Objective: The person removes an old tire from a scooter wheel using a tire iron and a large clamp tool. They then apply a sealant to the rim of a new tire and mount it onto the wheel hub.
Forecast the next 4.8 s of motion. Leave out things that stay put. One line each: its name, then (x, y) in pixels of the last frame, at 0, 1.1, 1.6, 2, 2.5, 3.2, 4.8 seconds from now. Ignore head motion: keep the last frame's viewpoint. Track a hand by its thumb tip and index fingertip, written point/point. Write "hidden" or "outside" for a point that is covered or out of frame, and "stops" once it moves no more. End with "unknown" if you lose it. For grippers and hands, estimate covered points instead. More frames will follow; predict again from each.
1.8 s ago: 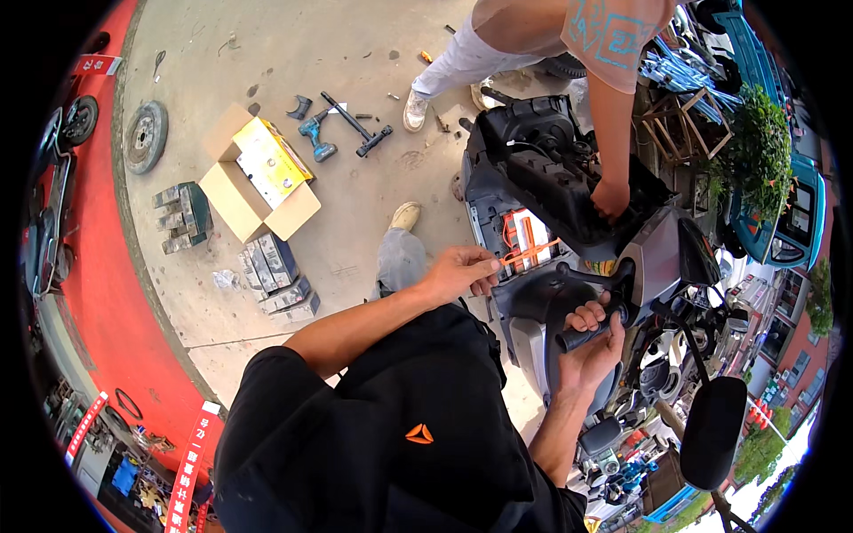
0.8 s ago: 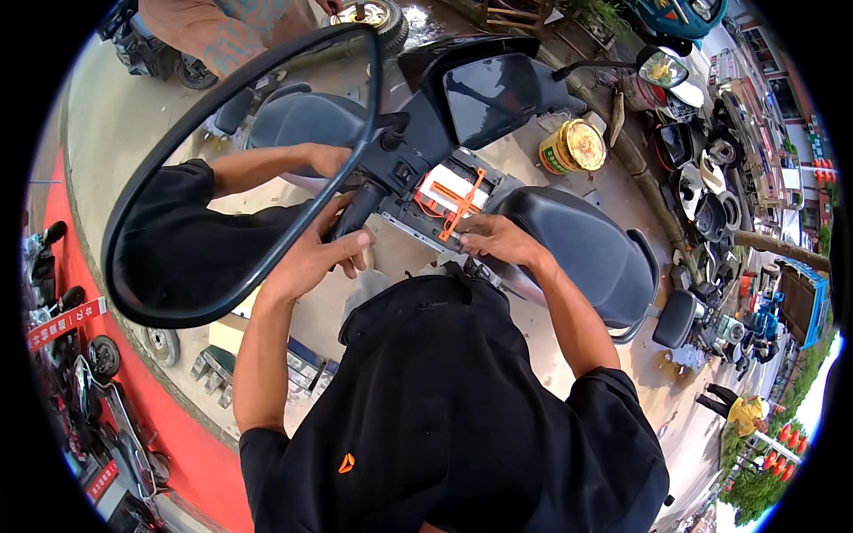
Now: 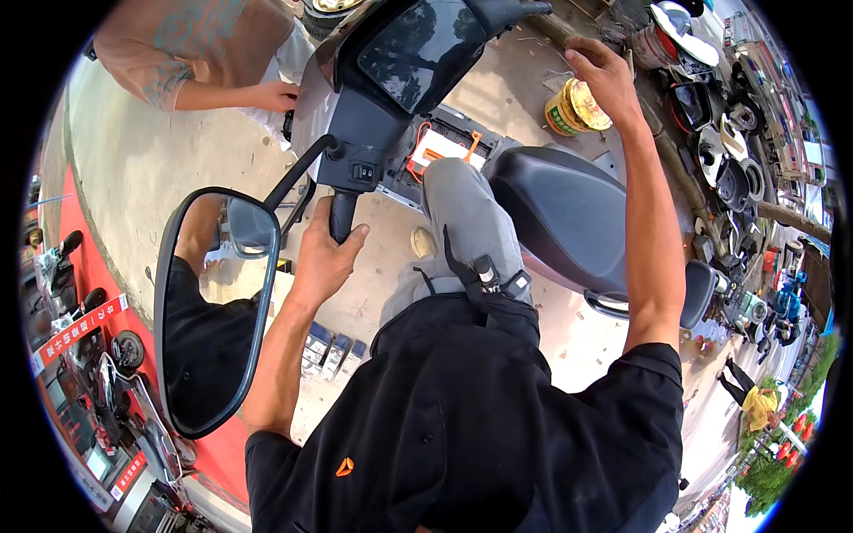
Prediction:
scooter handlebar assembly with mirrors: (411, 53) (432, 93) (425, 90) (425, 88) (437, 89) (429, 84) (422, 72)
left hand: (366, 225)/(345, 208) (387, 252)/(378, 265) (400, 234)/(382, 238) (392, 237)/(382, 243) (368, 198)/(358, 224) (396, 235)/(387, 250) (349, 218)/(334, 226)
right hand: (568, 52)/(566, 41) (522, 21)/(517, 16) (512, 21)/(513, 17) (521, 18)/(516, 17) (552, 52)/(542, 48) (516, 15)/(516, 12) (530, 34)/(531, 34)

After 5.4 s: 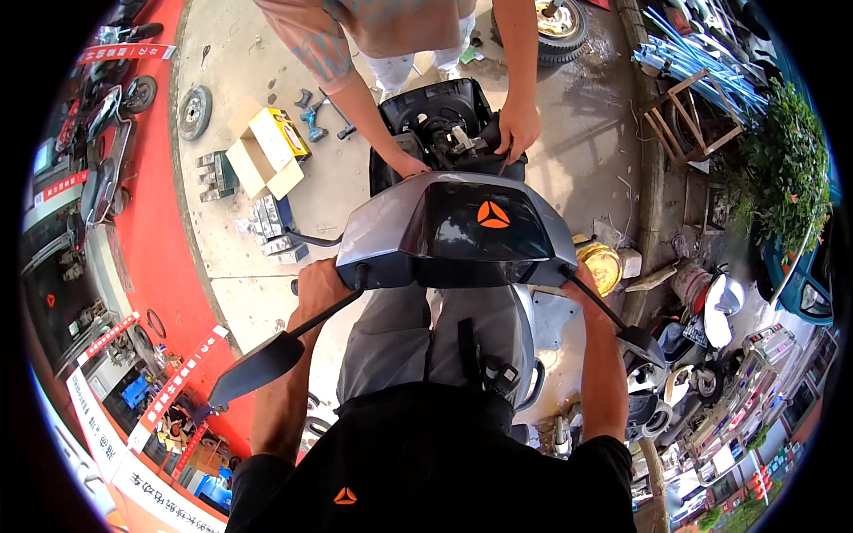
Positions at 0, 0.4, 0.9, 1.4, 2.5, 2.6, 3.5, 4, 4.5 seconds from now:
scooter handlebar assembly with mirrors: (469, 233) (471, 241) (476, 236) (466, 237) (448, 230) (434, 231) (438, 219) (435, 171) (389, 103)
left hand: (356, 266)/(339, 262) (349, 274)/(342, 268) (358, 263)/(343, 254) (344, 263)/(334, 257) (331, 241)/(312, 235) (322, 224)/(301, 222) (302, 195)/(294, 190) (301, 146)/(300, 136) (303, 163)/(297, 158)
right hand: (557, 273)/(557, 266) (557, 271)/(558, 266) (554, 285)/(559, 278) (547, 290)/(549, 279) (527, 306)/(532, 292) (515, 318)/(522, 300) (504, 324)/(512, 307) (526, 307)/(538, 290) (545, 148)/(566, 138)

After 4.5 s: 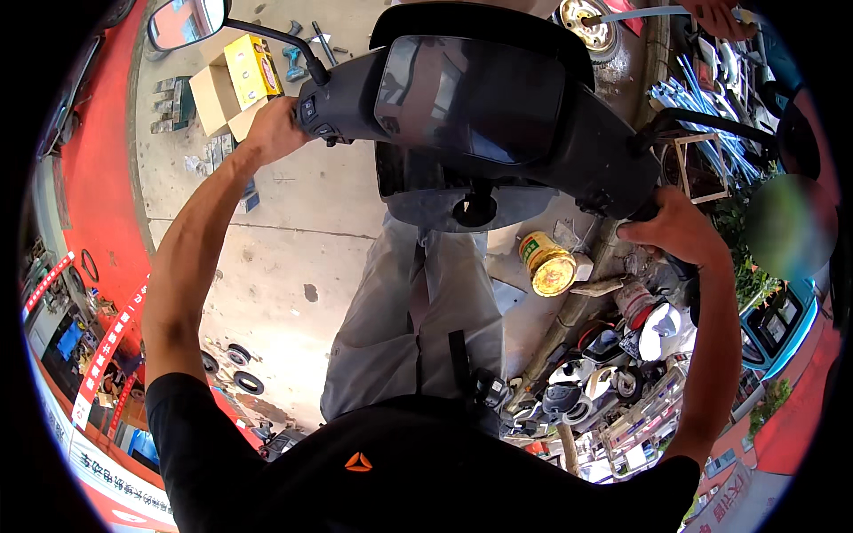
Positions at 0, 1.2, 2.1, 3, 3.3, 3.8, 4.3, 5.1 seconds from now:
scooter handlebar assembly with mirrors: (469, 104) (410, 59) (422, 61) (415, 45) (409, 49) (416, 44) (399, 44) (404, 49)
left hand: (314, 131)/(305, 121) (314, 122)/(301, 123) (308, 104)/(298, 104) (323, 97)/(316, 89) (325, 97)/(318, 92) (320, 77)/(311, 70) (312, 74)/(301, 71) (323, 68)/(309, 62)
right hand: (625, 234)/(638, 223) (578, 71)/(584, 54) (577, 93)/(587, 74) (549, 51)/(549, 37) (546, 41)/(547, 40) (546, 47)/(542, 31) (473, 71)/(476, 60) (448, 101)/(441, 89)

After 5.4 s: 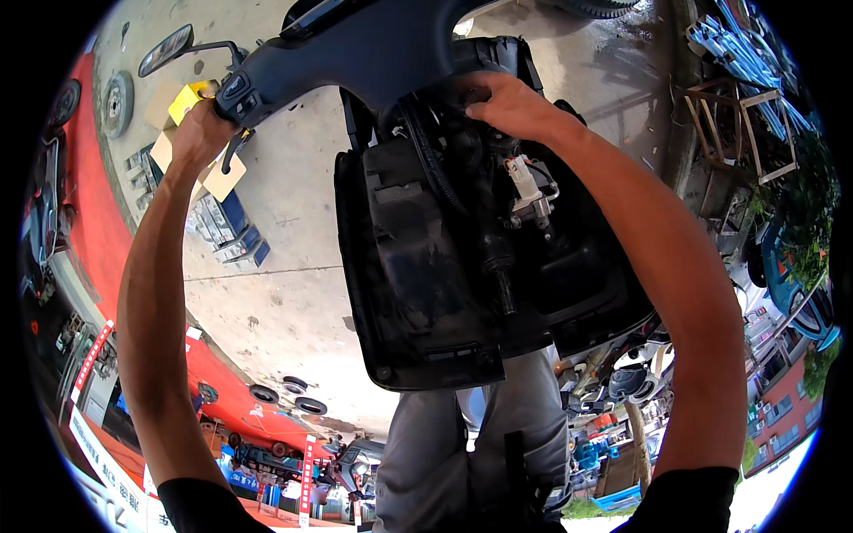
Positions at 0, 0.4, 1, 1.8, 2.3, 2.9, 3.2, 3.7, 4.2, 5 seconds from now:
scooter handlebar assembly with mirrors: (367, 43) (359, 39) (378, 15) (393, 2) stops
small black round collar: (497, 253) (497, 253) (497, 253) (497, 253) (497, 253) (497, 253) (497, 253) (499, 239) (485, 237) (494, 258)
left hand: (240, 117)/(222, 112) (224, 100)/(220, 74) (222, 107)/(224, 57) (428, 372)/(405, 343) (417, 339)/(398, 331) (411, 343)/(394, 330) (423, 284)/(434, 262) (469, 252)/(518, 231) (460, 251)/(510, 235) (457, 272)/(512, 235)
right hand: (470, 108)/(456, 87) (643, 267)/(625, 233) (495, 382)/(485, 367) (492, 390)/(481, 382) (533, 365)/(524, 355) (538, 340)/(535, 322) (484, 399)/(482, 373) (461, 427)/(448, 395) (466, 428)/(450, 397) (477, 427)/(462, 397)

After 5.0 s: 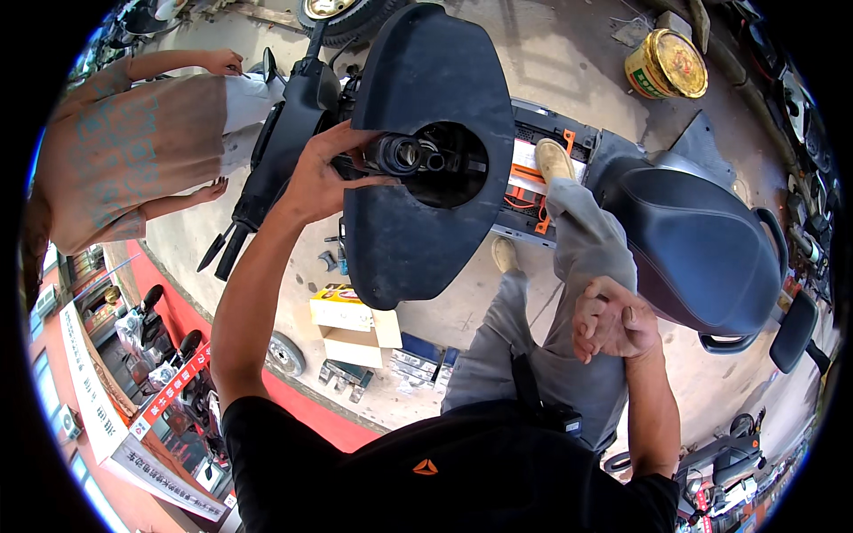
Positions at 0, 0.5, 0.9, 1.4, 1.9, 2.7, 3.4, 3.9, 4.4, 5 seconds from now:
small black round collar: (397, 155) (301, 214) (355, 312) (384, 357) hidden hidden hidden hidden hidden hidden
left hand: (388, 188)/(387, 134) (323, 233)/(300, 195) (367, 322)/(351, 294) (387, 355)/(385, 351) (442, 392)/(433, 380) (417, 366)/(415, 345) (440, 348)/(439, 328) (539, 410)/(543, 396) (596, 441)/(598, 434) (617, 501)/(620, 497)
right hand: (636, 311)/(583, 289) (625, 298)/(579, 274) (601, 288)/(568, 258) (538, 333)/(528, 311) (492, 371)/(486, 358) (549, 443)/(552, 436) (521, 464)/(521, 459) (519, 463)/(519, 458) (536, 481)/(535, 475) (524, 489)/(523, 486)

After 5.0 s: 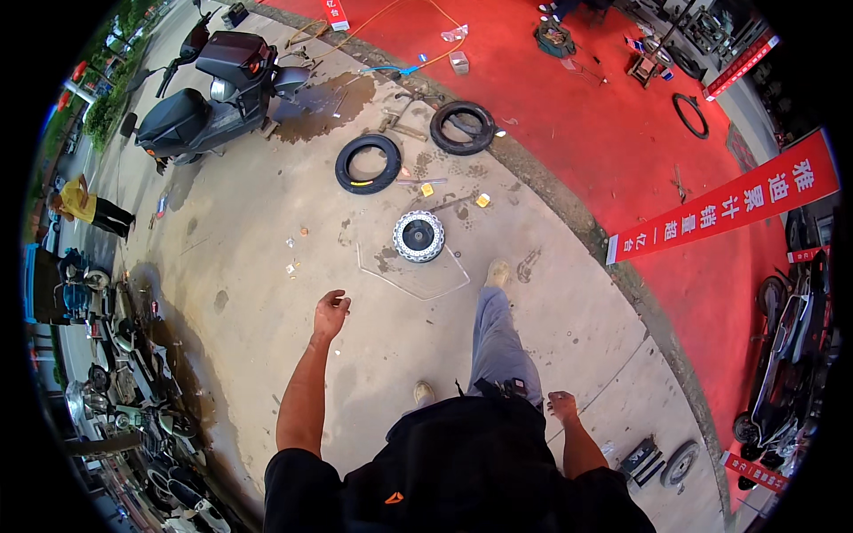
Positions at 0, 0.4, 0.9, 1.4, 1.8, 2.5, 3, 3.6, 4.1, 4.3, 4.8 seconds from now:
new black tire with yellow label: (368, 164) (368, 164) (368, 164) (368, 165) (370, 149) (453, 75) (448, 82) stops
wooden-handled paint brush: hidden hidden (463, 65) (463, 65) (463, 65) (459, 64) (457, 62) (456, 57) (458, 78) (470, 87) (439, 65)
left hand: (344, 305)/(341, 298) (384, 271)/(384, 275) (428, 179)/(412, 186) (398, 170)/(380, 173) (385, 142)/(367, 156) (437, 59)/(436, 67) (441, 68)/(424, 79) (437, 67)/(422, 79) (433, 66)/(419, 78) (434, 65)/(421, 75) (434, 65)/(425, 72)
right hand: (546, 392)/(545, 395) (558, 188)/(557, 193) (487, 114)/(487, 115) (483, 98)/(480, 99) (467, 77)/(463, 79) (470, 66)/(463, 66) (456, 59)/(454, 57) (461, 54)/(462, 56) (468, 73)/(459, 74) (477, 77)/(469, 79) (451, 58)/(445, 60)

